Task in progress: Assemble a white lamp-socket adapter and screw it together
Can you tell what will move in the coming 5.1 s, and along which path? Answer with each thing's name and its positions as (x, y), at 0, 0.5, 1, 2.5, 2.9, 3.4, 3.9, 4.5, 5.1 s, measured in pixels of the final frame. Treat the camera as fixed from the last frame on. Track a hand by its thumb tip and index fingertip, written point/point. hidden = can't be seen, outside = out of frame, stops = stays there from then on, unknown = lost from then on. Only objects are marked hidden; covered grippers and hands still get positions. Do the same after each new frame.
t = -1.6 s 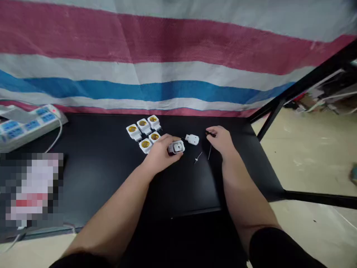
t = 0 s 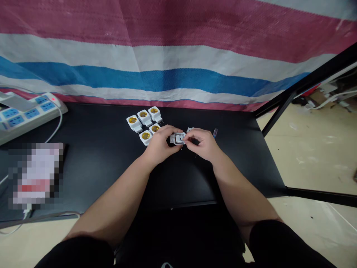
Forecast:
left hand: (179, 144)/(183, 133) (179, 143)/(185, 135) (181, 143)/(186, 133) (182, 139)/(181, 128) (179, 135)/(178, 125) (181, 136)/(179, 126) (183, 138)/(180, 127) (183, 137)/(180, 127) (187, 147)/(185, 131)
right hand: (186, 141)/(184, 142) (183, 140)/(183, 141) (180, 139)/(187, 138) (185, 133)/(188, 135) (183, 151)/(182, 152) (186, 134)/(186, 134) (182, 136)/(184, 136) (181, 136)/(184, 137) (182, 136)/(188, 134)

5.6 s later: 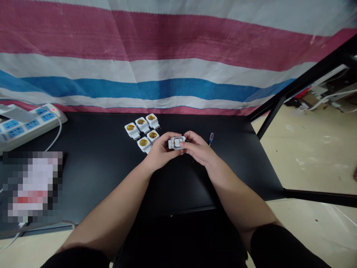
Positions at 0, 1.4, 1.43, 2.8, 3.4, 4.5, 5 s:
white lamp-socket body: (177, 143) (177, 148) (177, 148) (179, 149) (180, 146) (175, 151) (176, 151)
thin switch push rod: (195, 157) (195, 157) (195, 157) (195, 158) (193, 141) (182, 147) hidden
left hand: (184, 153)/(182, 138) (178, 154)/(178, 142) (178, 154)/(178, 142) (186, 155)/(181, 146) (183, 145)/(178, 134) (180, 143)/(177, 145) (185, 153)/(178, 148)
right hand: (177, 144)/(185, 140) (191, 142)/(192, 138) (191, 142)/(193, 138) (200, 162)/(194, 160) (194, 138)/(195, 134) (182, 146)/(184, 145) (181, 148)/(184, 147)

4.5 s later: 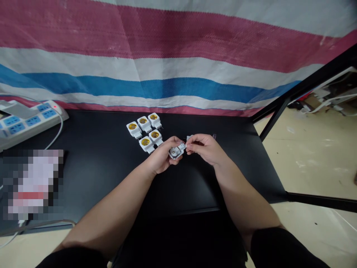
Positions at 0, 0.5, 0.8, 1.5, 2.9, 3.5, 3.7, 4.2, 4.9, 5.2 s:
white lamp-socket body: (177, 151) (178, 151) (178, 152) (179, 152) (185, 149) (186, 152) stops
white back cover with plug prongs: (189, 138) (189, 138) (189, 138) (189, 138) (195, 137) (187, 149) stops
left hand: (182, 143)/(179, 145) (187, 153)/(180, 148) (187, 153)/(182, 149) (188, 148)/(183, 147) (180, 144)/(180, 146) (178, 137)/(181, 146) (178, 140)/(181, 145) (179, 150)/(183, 146) stops
right hand: (185, 146)/(186, 145) (183, 148)/(186, 147) (182, 148)/(186, 148) (184, 147)/(186, 145) (197, 143)/(196, 138) (190, 155)/(188, 151) (190, 154)/(187, 151) stops

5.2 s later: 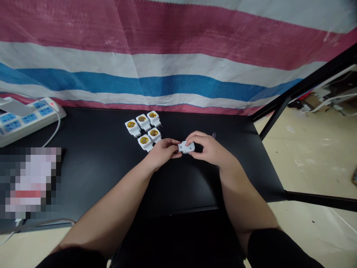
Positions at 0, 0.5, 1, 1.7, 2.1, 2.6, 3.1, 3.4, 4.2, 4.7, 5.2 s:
white lamp-socket body: (186, 150) (186, 150) (187, 147) (190, 143) (190, 144) (191, 144) (190, 144) (189, 146) (186, 148) (174, 149) (174, 150)
white back cover with plug prongs: (187, 147) (187, 147) (187, 144) (190, 140) (190, 141) (191, 141) (190, 141) (189, 143) (186, 146) (179, 148) (179, 150)
small blue-handled screwdriver: (214, 136) (214, 136) (214, 136) (214, 136) (214, 136) (214, 136) (214, 136) (214, 136) (214, 136) (212, 145) (201, 135)
left hand: (179, 148)/(182, 144) (181, 145)/(182, 145) (184, 145)/(182, 142) (183, 143)/(181, 139) (183, 142)/(181, 143) (185, 147)/(181, 146) (188, 148)/(181, 143) (189, 148)/(182, 145) (187, 146)/(183, 141) (182, 137)/(183, 140) (186, 147)/(184, 144)
right hand: (191, 151)/(186, 148) (190, 152)/(187, 150) (187, 147)/(188, 140) (190, 139)/(189, 137) (189, 140)/(189, 137) (190, 139)/(188, 137) (190, 139)/(188, 137) (188, 141)/(186, 140) (184, 138)/(185, 144) (209, 138)/(214, 136) (207, 130)/(210, 128)

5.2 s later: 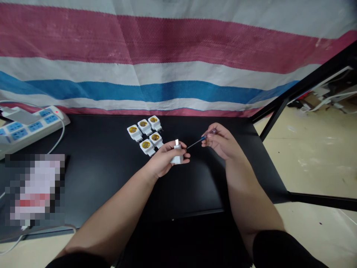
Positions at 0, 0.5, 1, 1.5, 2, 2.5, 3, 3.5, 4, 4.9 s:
white lamp-socket body: (176, 154) (173, 152) (173, 149) (172, 149) (172, 149) (170, 146) (167, 145) stops
white back cover with plug prongs: (181, 154) (177, 153) (176, 148) (175, 149) (174, 149) (173, 145) stops
left hand: (188, 151)/(185, 147) (184, 144)/(179, 145) (186, 151)/(180, 144) (182, 148)/(178, 143) (182, 144)/(178, 145) (183, 147)/(179, 146) (179, 144)/(176, 145) (179, 145)/(176, 146) (179, 146)/(176, 146) (173, 142)/(164, 134)
right hand: (207, 134)/(210, 131) (202, 143)/(209, 138) (201, 143)/(201, 141) (200, 143)/(199, 141) (199, 143)/(199, 144) (201, 136)/(202, 147) (198, 143)/(198, 138) (199, 138)/(200, 143) (200, 135)/(201, 145) (203, 140)/(204, 138)

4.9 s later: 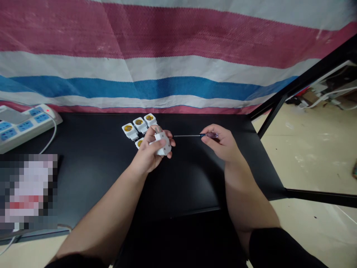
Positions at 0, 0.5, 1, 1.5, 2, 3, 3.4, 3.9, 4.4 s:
white lamp-socket body: (162, 144) (159, 138) (161, 140) (161, 140) (161, 140) (155, 137) stops
white back cover with plug prongs: (166, 143) (163, 138) (165, 140) (166, 137) (166, 137) (161, 134) (161, 135) stops
small blue-handled screwdriver: (198, 136) (191, 139) (192, 140) (191, 142) (190, 141) stops
left hand: (168, 141)/(159, 133) (160, 130)/(160, 127) (166, 133)/(161, 130) (173, 141)/(165, 132) (173, 141)/(165, 132) (169, 137)/(158, 129) (169, 138)/(159, 130) (170, 138)/(161, 131) (165, 133)/(158, 129)
right hand: (199, 138)/(200, 136) (192, 142)/(193, 139) (193, 142)/(193, 140) (193, 137)/(197, 147) (192, 137)/(192, 141) (189, 141)/(190, 141) (190, 140)/(190, 139) (188, 140)/(190, 142) (191, 142)/(193, 142)

